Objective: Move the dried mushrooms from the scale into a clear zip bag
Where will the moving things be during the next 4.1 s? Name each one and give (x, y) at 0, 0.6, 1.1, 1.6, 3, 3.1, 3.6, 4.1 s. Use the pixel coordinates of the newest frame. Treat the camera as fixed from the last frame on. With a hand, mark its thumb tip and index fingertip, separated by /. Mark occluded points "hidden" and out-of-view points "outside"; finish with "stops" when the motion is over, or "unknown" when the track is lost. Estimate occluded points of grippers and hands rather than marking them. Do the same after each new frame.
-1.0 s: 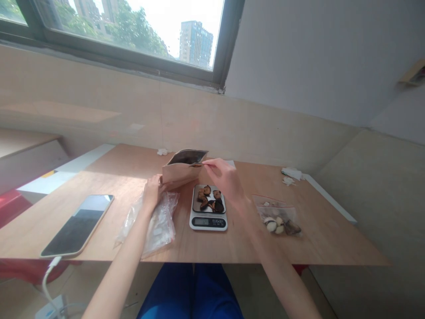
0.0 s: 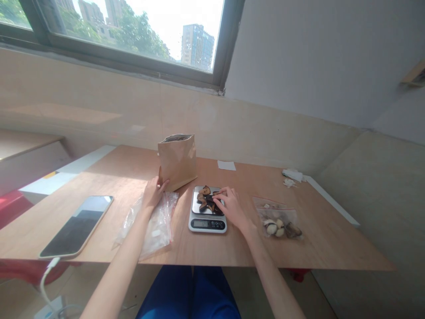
clear zip bag: (157, 226) (157, 226) (161, 228) (158, 218) (176, 201) (176, 201) (178, 201) (181, 204)
left hand: (168, 180)/(165, 183) (150, 182)/(151, 183) (154, 181)/(157, 188) (164, 228)/(164, 220) (168, 195)/(166, 190) (169, 195)/(166, 190) (172, 196)/(172, 194) (176, 198)/(176, 197)
right hand: (216, 199)/(213, 200) (199, 240)/(190, 235) (173, 245)/(167, 241) (172, 232)/(170, 218) (210, 210)/(210, 197) (210, 210)/(208, 198) (213, 208)/(209, 202) (217, 204)/(213, 201)

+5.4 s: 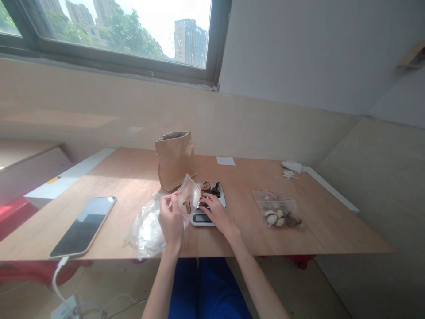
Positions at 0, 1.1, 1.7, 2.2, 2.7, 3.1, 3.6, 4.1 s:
clear zip bag: (187, 198) (189, 199) (184, 202) (186, 205) (190, 207) (189, 208) (187, 205) (190, 204)
dried mushrooms: (207, 195) (207, 192) (212, 190) (216, 190) (195, 197) (189, 202) stops
left hand: (174, 197)/(179, 195) (176, 200)/(178, 199) (171, 198)/(173, 201) (174, 200)/(176, 204) (179, 200)/(182, 202) (176, 203)/(179, 204) stops
right hand: (202, 206)/(198, 203) (190, 208)/(186, 213) (210, 195)/(212, 188) (216, 188)/(213, 191) (192, 191)/(187, 189) (195, 186)/(188, 179) (207, 191)/(203, 186) (203, 182)/(200, 187)

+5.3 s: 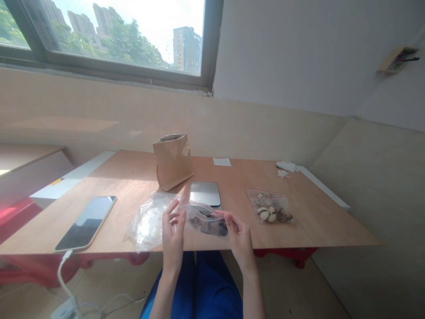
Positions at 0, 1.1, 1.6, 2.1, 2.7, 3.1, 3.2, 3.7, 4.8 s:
clear zip bag: (205, 221) (209, 237) (209, 236) (209, 234) (208, 233) (205, 233) (206, 233) (206, 234) (208, 238)
dried mushrooms: (208, 225) (210, 239) (210, 238) (210, 236) (209, 234) (206, 237) (206, 236) (207, 235) (208, 242)
left hand: (184, 212)/(182, 202) (180, 218)/(187, 222) (180, 219)/(185, 226) (191, 219)/(192, 220) (190, 218)/(192, 220) (187, 219)/(189, 218) (190, 221)/(192, 220) (195, 224)/(197, 221) (199, 230)/(201, 227)
right hand: (225, 214)/(213, 212) (241, 216)/(227, 223) (237, 215)/(225, 223) (232, 217)/(225, 220) (229, 217)/(222, 217) (221, 222)/(217, 222) (222, 221)/(218, 222) (222, 221)/(218, 220) (217, 227)/(215, 226)

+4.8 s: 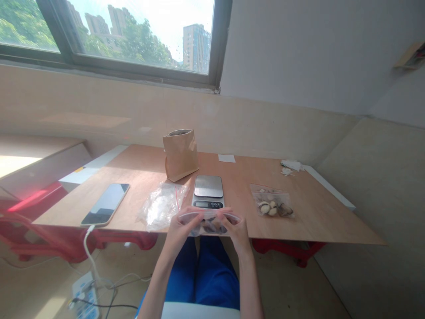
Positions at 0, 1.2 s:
left hand: (202, 215)/(204, 213) (210, 218)/(212, 217)

